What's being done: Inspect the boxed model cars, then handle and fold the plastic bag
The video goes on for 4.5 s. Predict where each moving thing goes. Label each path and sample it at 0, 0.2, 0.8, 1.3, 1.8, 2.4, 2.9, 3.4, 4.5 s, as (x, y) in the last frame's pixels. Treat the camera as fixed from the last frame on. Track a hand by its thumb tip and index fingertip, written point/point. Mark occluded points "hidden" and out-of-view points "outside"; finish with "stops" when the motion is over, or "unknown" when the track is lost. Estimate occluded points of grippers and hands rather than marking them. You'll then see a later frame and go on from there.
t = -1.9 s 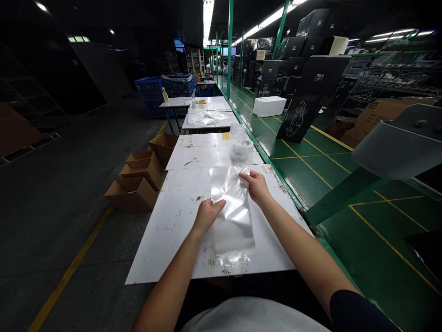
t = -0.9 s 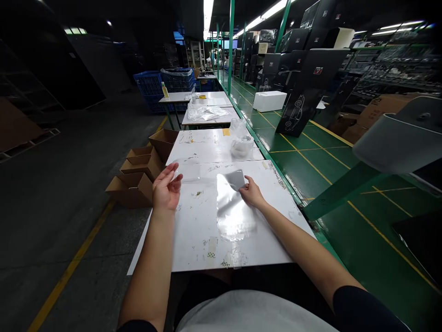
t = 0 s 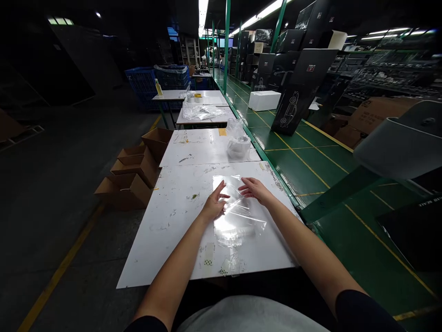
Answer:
left hand: (227, 202)/(223, 180) (227, 202)/(219, 178) (230, 201)/(229, 196) (230, 201)/(230, 200) (215, 185)/(212, 183) (224, 196)/(219, 187) (222, 195)/(215, 183) (223, 202)/(221, 190) (223, 199)/(220, 191)
right hand: (241, 180)/(241, 180) (232, 186)/(232, 177) (238, 172)/(237, 169) (234, 202)/(230, 200) (237, 188)/(240, 187) (238, 193)/(238, 188) (236, 195)/(239, 197) (238, 195)/(237, 191) (242, 201)/(243, 191)

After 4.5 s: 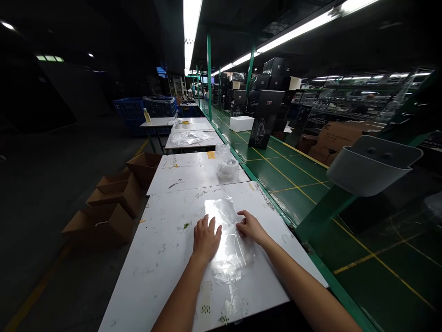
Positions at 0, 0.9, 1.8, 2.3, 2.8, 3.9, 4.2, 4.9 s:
left hand: (218, 226)/(214, 217) (221, 228)/(214, 217) (225, 234)/(220, 221) (226, 234)/(220, 220) (234, 238)/(224, 218) (228, 230)/(230, 218) (232, 234)/(233, 223) (239, 238)/(234, 220)
right hand: (238, 226)/(237, 215) (234, 235)/(234, 221) (236, 217)/(237, 210) (223, 223)/(218, 210) (224, 230)/(218, 213) (227, 230)/(222, 214) (248, 248)/(239, 247) (237, 244)/(235, 230)

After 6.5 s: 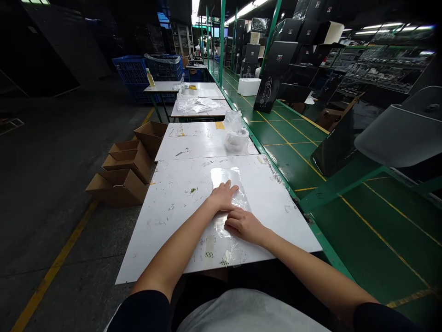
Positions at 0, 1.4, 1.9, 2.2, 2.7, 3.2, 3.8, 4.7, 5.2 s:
clear plastic bag: (229, 200) (229, 201) (229, 201) (230, 201) (230, 202) (231, 210) (230, 211) (231, 211) (225, 188)
left hand: (240, 210)/(237, 189) (252, 220)/(241, 199) (251, 215)/(241, 195) (251, 215)/(241, 195) (252, 216)/(241, 195) (236, 209)/(237, 204) (234, 224)/(233, 217) (222, 203)/(220, 198) (221, 180)/(215, 180)
right hand: (227, 225)/(228, 226) (230, 178)/(226, 172) (224, 178)/(225, 173) (224, 179)/(224, 168) (225, 177)/(224, 171) (236, 196)/(232, 196) (237, 209)/(233, 209) (233, 215)/(233, 211) (234, 181)/(233, 177)

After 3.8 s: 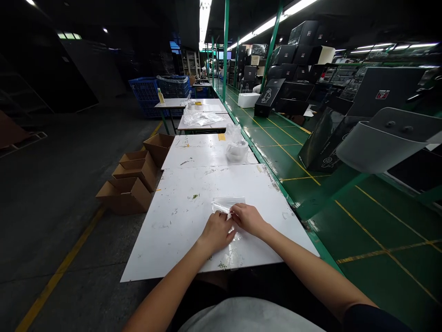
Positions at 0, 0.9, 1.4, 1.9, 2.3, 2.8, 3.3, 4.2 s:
clear plastic bag: (229, 216) (230, 216) (225, 194) (229, 205) (220, 187) (222, 188) (216, 188) (217, 189)
left hand: (233, 229)/(232, 222) (222, 208)/(221, 204) (221, 186)/(215, 186) (222, 195)/(222, 190) (218, 186)/(215, 186) (222, 192)/(220, 187) (221, 191)/(218, 189) (221, 192)/(218, 190)
right hand: (235, 214)/(233, 214) (232, 219)/(232, 216) (233, 188)/(233, 184) (236, 197)/(233, 195) (235, 185)/(233, 180) (229, 194)/(227, 191) (219, 188)/(216, 174) (230, 182)/(227, 179)

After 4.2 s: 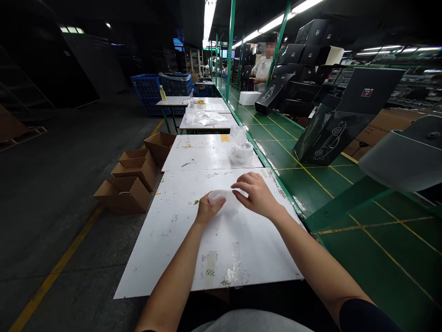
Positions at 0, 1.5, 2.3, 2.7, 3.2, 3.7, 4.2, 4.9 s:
clear plastic bag: (221, 197) (216, 198) (214, 197) (215, 197) (219, 198) (226, 206) (225, 204) (225, 199)
left hand: (225, 200)/(221, 198) (224, 200)/(220, 205) (216, 201)/(218, 199) (217, 202)/(216, 200) (217, 202)/(212, 204) (214, 201)/(209, 205) (222, 202)/(216, 192) (224, 202)/(222, 202)
right hand: (236, 192)/(233, 188) (220, 200)/(220, 200) (218, 200)/(216, 199) (218, 201)/(217, 201) (223, 201)/(222, 204) (240, 198)/(240, 200) (238, 195)/(238, 193) (235, 201)/(236, 184)

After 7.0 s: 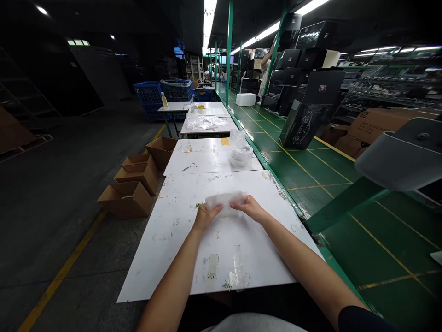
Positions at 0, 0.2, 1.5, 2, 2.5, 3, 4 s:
clear plastic bag: (226, 204) (216, 196) (219, 196) (219, 194) (218, 194) (218, 195) (227, 235)
left hand: (223, 207)/(222, 207) (215, 201)/(212, 200) (217, 196)/(217, 202) (216, 195)/(217, 199) (216, 195)/(216, 200) (216, 196)/(215, 201) (220, 244)/(216, 235)
right hand: (234, 204)/(229, 201) (262, 200)/(264, 198) (246, 152)/(244, 150) (243, 149)/(243, 150) (249, 146)/(248, 147) (235, 189)/(222, 186) (237, 243)/(237, 239)

